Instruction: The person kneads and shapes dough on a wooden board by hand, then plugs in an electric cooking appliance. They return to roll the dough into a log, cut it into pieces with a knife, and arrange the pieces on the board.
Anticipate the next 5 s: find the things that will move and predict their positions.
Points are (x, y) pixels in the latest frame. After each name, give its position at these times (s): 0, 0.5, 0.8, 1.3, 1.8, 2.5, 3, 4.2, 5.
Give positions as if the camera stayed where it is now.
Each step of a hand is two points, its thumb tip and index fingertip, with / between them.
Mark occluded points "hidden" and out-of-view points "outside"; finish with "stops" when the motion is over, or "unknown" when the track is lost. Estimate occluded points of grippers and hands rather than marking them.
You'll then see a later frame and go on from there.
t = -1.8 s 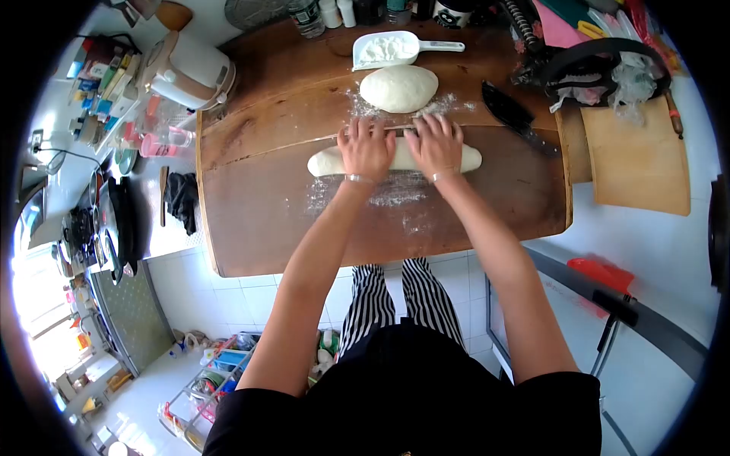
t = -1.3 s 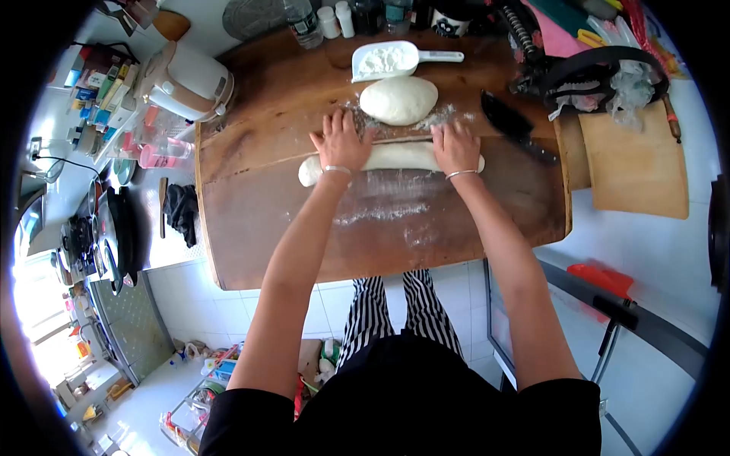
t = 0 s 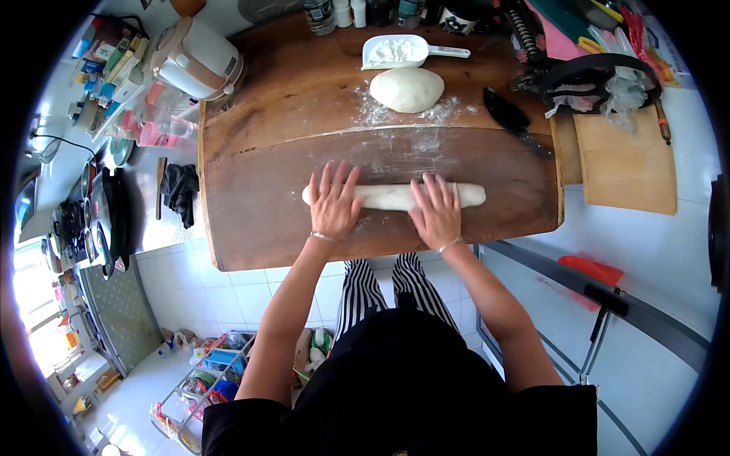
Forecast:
long dough log: (394, 196) (405, 189) (406, 202) (384, 181) (381, 188) (379, 171) (371, 172) (387, 176) (391, 164)
left hand: (362, 192)/(353, 166) (419, 197)/(414, 172) (382, 220)/(385, 193) (391, 167)/(391, 137) (403, 185)/(398, 159) (381, 146)/(373, 128) (333, 156)/(316, 138) (353, 200)/(354, 193) (402, 176)/(401, 147)
right hand: (411, 210)/(415, 182) (435, 195)/(437, 170) (465, 203)/(462, 182) (418, 153)/(417, 131) (412, 171)/(423, 154) (373, 138)/(374, 120) (369, 155)/(378, 127) (450, 171)/(445, 159) (432, 175)/(436, 147)

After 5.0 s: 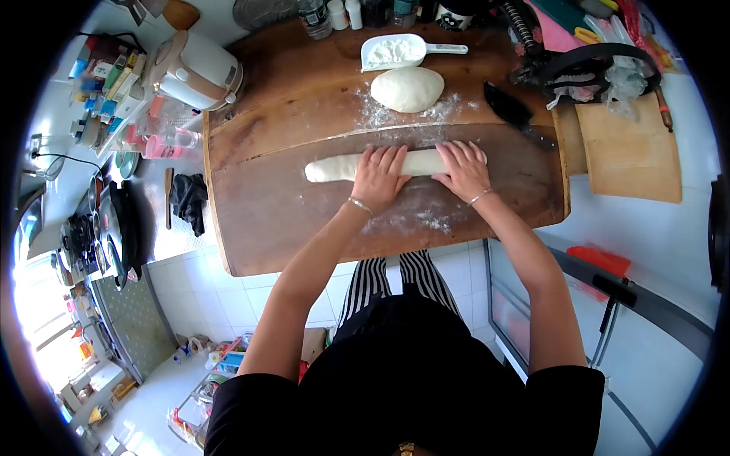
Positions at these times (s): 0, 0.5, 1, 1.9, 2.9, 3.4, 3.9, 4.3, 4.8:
long dough log: (396, 164) (402, 166) (377, 172) stops
dark cleaver knife: (514, 111) (514, 111) (514, 111) (514, 111) (459, 141) (320, 203) (321, 207) (322, 207) (313, 174)
left hand: (407, 176)/(405, 148) (408, 179)/(402, 157) (324, 190)/(319, 172) (477, 202)/(474, 170) (311, 194)/(289, 177) (309, 196)/(300, 176) (310, 197)/(300, 176) (312, 194)/(302, 171) (314, 201)/(307, 177)
right hand: (437, 174)/(439, 146) (460, 173)/(459, 149) (446, 180)/(439, 150) (467, 171)/(443, 171) (455, 179)/(463, 179) (322, 236)/(332, 223) (321, 241)/(331, 228) (322, 241)/(333, 230) (312, 205)/(322, 203)

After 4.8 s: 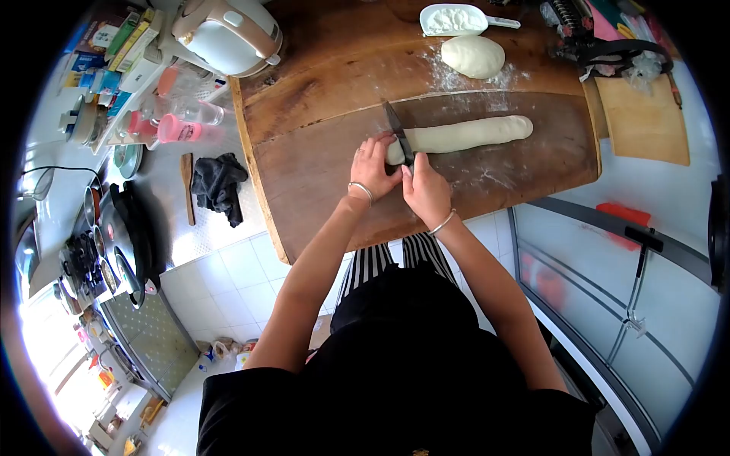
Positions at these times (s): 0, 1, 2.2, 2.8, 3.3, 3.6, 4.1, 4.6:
long dough log: (459, 136) (468, 134) (483, 130) (497, 131) (494, 127) (507, 125) (510, 126) (518, 126)
dark cleaver knife: (399, 136) (436, 150) (450, 119) (497, 140) (483, 128) (473, 115) (523, 139) (500, 122)
left hand: (399, 165)/(392, 139) (418, 158)/(413, 130) (440, 151)/(433, 127) (457, 146)/(450, 114) (458, 147)/(455, 122) (437, 126)/(427, 98) (484, 142)/(479, 109) (488, 168)/(480, 145)
right hand: (404, 169)/(416, 166) (438, 185)/(451, 182) (450, 153)/(461, 150) (495, 174)/(507, 171) (482, 162)/(493, 159) (473, 150)/(484, 146) (515, 172)/(526, 171) (496, 154)/(506, 152)

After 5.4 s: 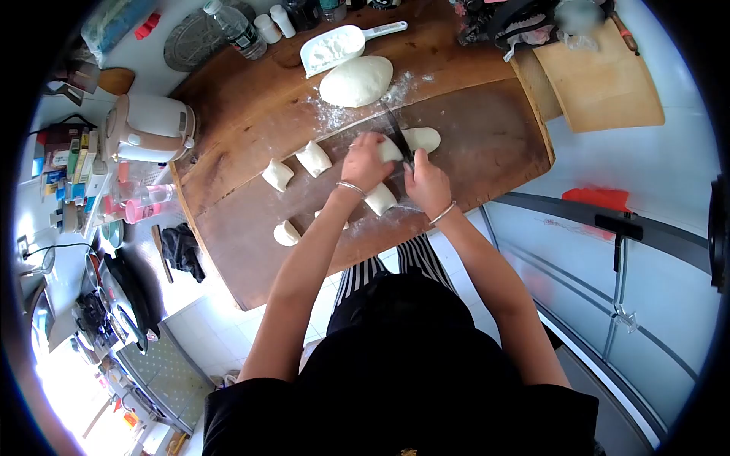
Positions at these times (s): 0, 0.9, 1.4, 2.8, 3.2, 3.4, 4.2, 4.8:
dark cleaver knife: (399, 138) (445, 154) (428, 127) (475, 74) stops
rounded dough piece: (286, 234) (286, 234) (286, 234) (287, 234) (291, 217) (296, 223) stops
small dough piece: (380, 199) (380, 199) (380, 199) (380, 199) (367, 187) (376, 185) stops
small dough piece: hidden hidden hidden (404, 156) (404, 156) (404, 156) (424, 159) (420, 153)
left hand: (392, 164)/(382, 138) (422, 153)/(411, 129) (417, 155)/(404, 133) (293, 246)/(287, 237) (294, 235)/(286, 226) (304, 240)/(292, 228) (275, 223)/(277, 213) (263, 218)/(257, 213)
right hand: (407, 168)/(418, 161) (452, 188)/(463, 182) (435, 154)/(445, 146) (385, 209)/(383, 185) (358, 197)/(364, 174) (369, 192)/(386, 179) (409, 140)/(410, 121) (322, 51)/(317, 48)

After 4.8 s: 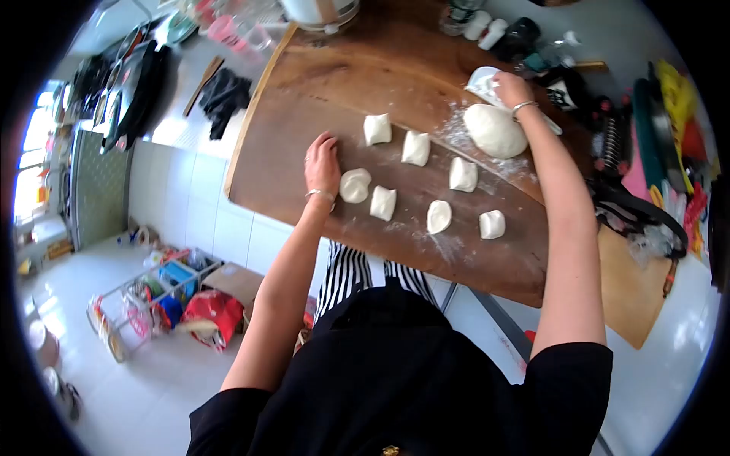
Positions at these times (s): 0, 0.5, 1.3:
right hand: (496, 85)/(493, 79) (491, 83)/(493, 82) (449, 185)/(451, 191)

